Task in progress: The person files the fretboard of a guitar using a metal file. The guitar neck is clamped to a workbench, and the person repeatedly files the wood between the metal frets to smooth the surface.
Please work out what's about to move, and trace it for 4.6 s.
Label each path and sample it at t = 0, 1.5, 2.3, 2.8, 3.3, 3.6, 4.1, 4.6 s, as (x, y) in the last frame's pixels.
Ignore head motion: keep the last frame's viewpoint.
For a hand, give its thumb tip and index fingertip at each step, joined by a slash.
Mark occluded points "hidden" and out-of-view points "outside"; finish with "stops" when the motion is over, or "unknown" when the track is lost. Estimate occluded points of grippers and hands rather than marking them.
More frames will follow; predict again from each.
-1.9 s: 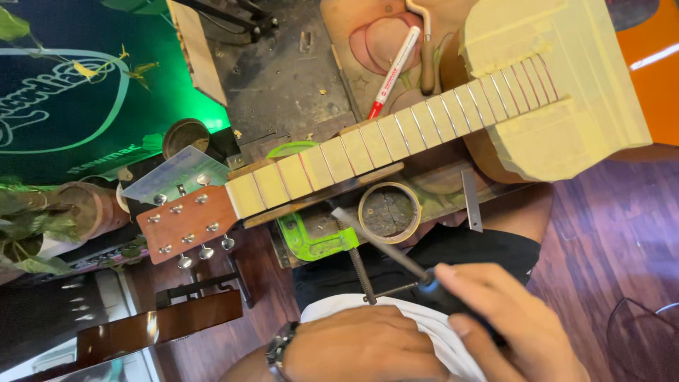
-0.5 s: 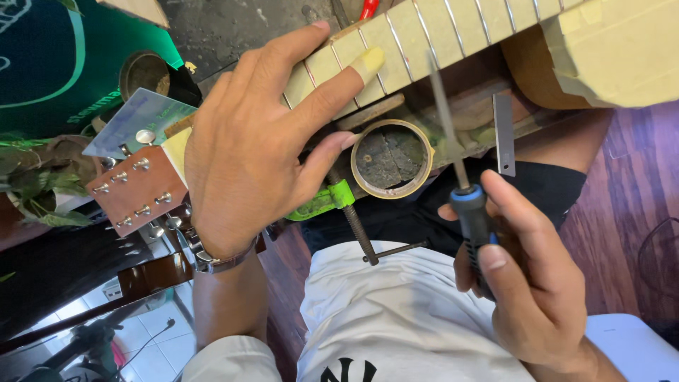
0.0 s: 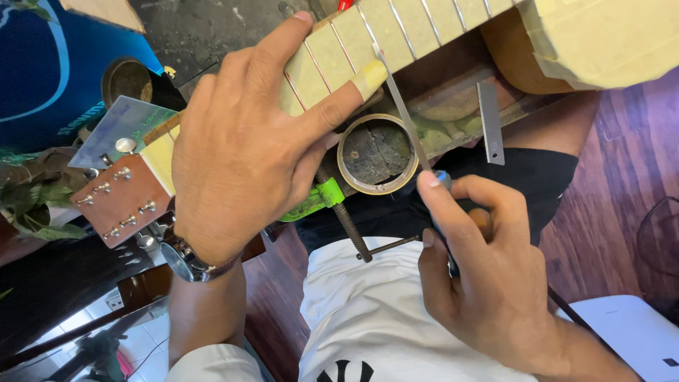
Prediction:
metal file with black and blue handle: (424, 163) (422, 172) (421, 101) (431, 175) (425, 148) (417, 152) (396, 94) (402, 98)
left hand: (332, 124)/(359, 82) (323, 118)/(357, 88) (326, 121)/(357, 88) (313, 118)/(366, 80) (303, 123)/(367, 82) (309, 113)/(370, 75) (320, 121)/(348, 77) (318, 119)/(352, 74)
right hand: (443, 241)/(430, 181) (444, 242)/(425, 183) (435, 188)/(444, 111) (472, 233)/(454, 169) (472, 211)/(448, 143) (453, 213)/(436, 142) (437, 162)/(415, 85) (442, 167)/(421, 93)

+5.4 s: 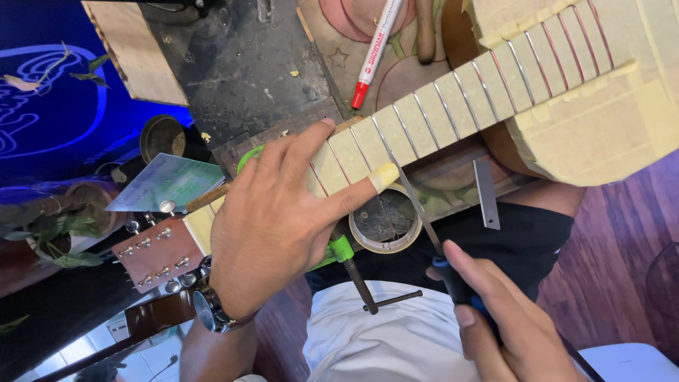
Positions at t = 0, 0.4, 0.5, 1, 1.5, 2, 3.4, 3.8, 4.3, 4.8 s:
metal file with black and blue handle: (437, 248) (420, 219) (433, 248) (433, 247) (424, 227) (427, 236) (433, 251) (426, 236) (429, 236) (418, 231)
left hand: (336, 195)/(374, 174) (337, 195)/(375, 173) (329, 194)/(377, 172) (328, 195)/(374, 175) (349, 200)/(357, 181) (338, 200)/(362, 178) (338, 200)/(378, 174) (339, 199)/(374, 173) (337, 203)/(366, 179) (325, 201)/(365, 191)
right hand: (463, 304)/(445, 237) (447, 276)/(434, 206) (458, 300)/(443, 236) (457, 297)/(445, 233) (450, 288)/(429, 238) (438, 297)/(434, 246) (452, 305)/(449, 251) (446, 292)/(445, 234) (445, 304)/(432, 244) (433, 288)/(424, 239)

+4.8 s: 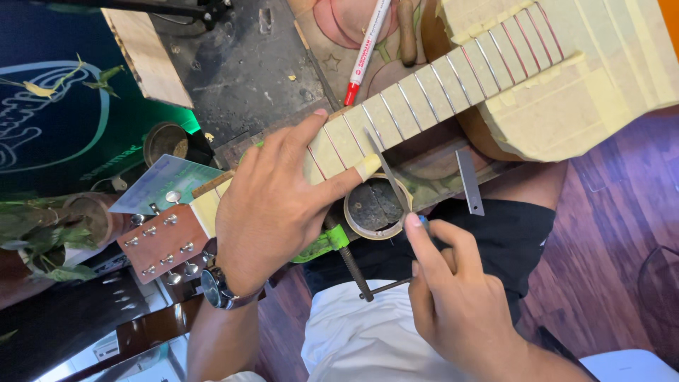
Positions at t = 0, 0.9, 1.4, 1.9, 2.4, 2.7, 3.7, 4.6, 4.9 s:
metal file with black and blue handle: (407, 212) (424, 210) (419, 219) (419, 215) (420, 173) (447, 204) (429, 191) (437, 206) (428, 193)
left hand: (322, 183)/(357, 171) (323, 177)/(364, 155) (320, 183)/(364, 160) (320, 185)/(364, 158) (336, 185)/(361, 158) (348, 192)/(362, 148) (353, 176)/(374, 146) (352, 179)/(379, 155) (352, 178)/(380, 152)
right hand: (423, 266)/(413, 217) (435, 261)/(446, 199) (436, 264)/(432, 215) (444, 262)/(435, 206) (442, 222)/(435, 162) (473, 250)/(461, 199) (460, 230)/(442, 174) (466, 246)/(451, 191) (462, 239)/(448, 185)

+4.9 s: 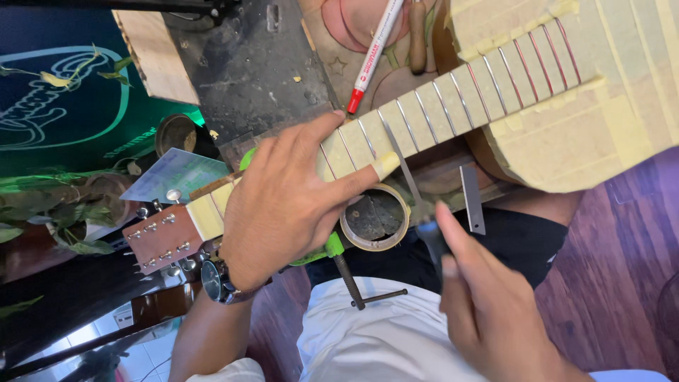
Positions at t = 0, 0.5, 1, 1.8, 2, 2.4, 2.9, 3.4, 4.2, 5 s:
metal file with black and blue handle: (423, 215) (451, 200) (431, 238) (412, 172) (438, 233) (416, 175) (434, 227) (420, 196) (407, 171) (415, 198)
left hand: (347, 194)/(376, 172) (355, 190)/(375, 174) (339, 196)/(376, 171) (356, 183)/(377, 165) (353, 177)/(375, 164) (356, 187)/(359, 167) (358, 186)/(368, 166) (358, 190)/(369, 154) (355, 190)/(366, 162) (355, 188)/(367, 156)
right hand: (454, 266)/(445, 209) (477, 249)/(473, 189) (458, 284)/(447, 236) (448, 225)/(431, 173) (467, 271)/(452, 218) (441, 228)/(438, 173) (445, 279)/(445, 236) (427, 254)/(428, 201) (418, 230)/(423, 176) (425, 248)/(432, 193)

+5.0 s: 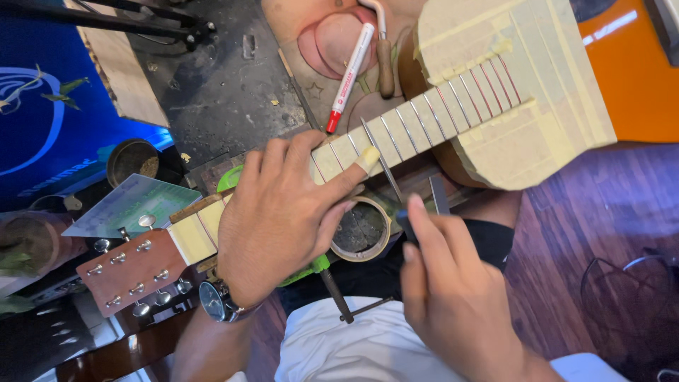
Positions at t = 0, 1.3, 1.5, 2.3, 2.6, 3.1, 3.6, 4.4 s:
metal file with black and blue handle: (400, 202) (422, 236) (388, 172) (412, 226) (410, 222) (397, 194) (397, 196) (418, 235)
left hand: (344, 196)/(356, 165) (325, 197)/(369, 170) (345, 194)/(363, 171) (338, 196)/(364, 173) (339, 200)/(366, 172) (350, 195)/(360, 175) (350, 194)/(359, 174) (334, 201)/(370, 177)
right hand: (413, 247)/(414, 195) (432, 285)/(434, 241) (399, 227)/(400, 178) (426, 275)/(426, 232) (422, 263)/(423, 217) (412, 242)/(413, 192) (410, 242)/(413, 191) (436, 283)/(417, 238)

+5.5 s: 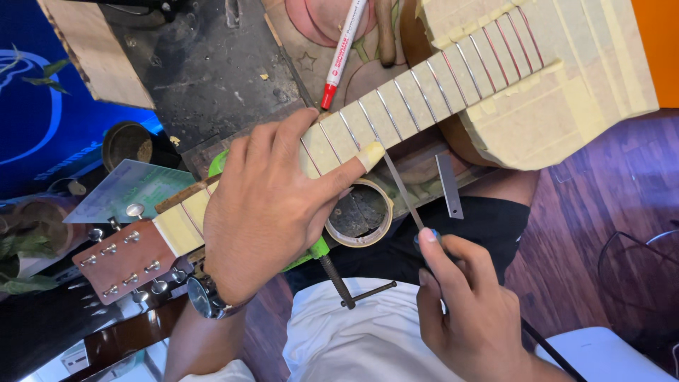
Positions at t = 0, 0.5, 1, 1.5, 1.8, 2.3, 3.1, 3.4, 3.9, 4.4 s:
metal file with black and blue handle: (420, 226) (485, 177) (452, 207) (419, 225) (401, 185) (408, 198) (388, 153) (424, 216) (474, 179) (442, 208)
left hand: (345, 181)/(359, 160) (332, 178)/(371, 156) (373, 186)/(337, 124) (346, 187)/(360, 167) (347, 182)/(360, 166) (341, 182)/(360, 163) (346, 182)/(351, 143) (338, 178)/(358, 156) (347, 184)/(365, 136) (350, 197)/(366, 148)
right hand: (431, 277)/(426, 230) (488, 238)/(505, 180) (480, 257)/(475, 202) (449, 270)/(433, 223) (432, 240)/(415, 189) (432, 254)/(418, 200) (415, 213)/(405, 147) (446, 269)/(434, 205) (480, 237)/(492, 171) (469, 258)/(459, 201)

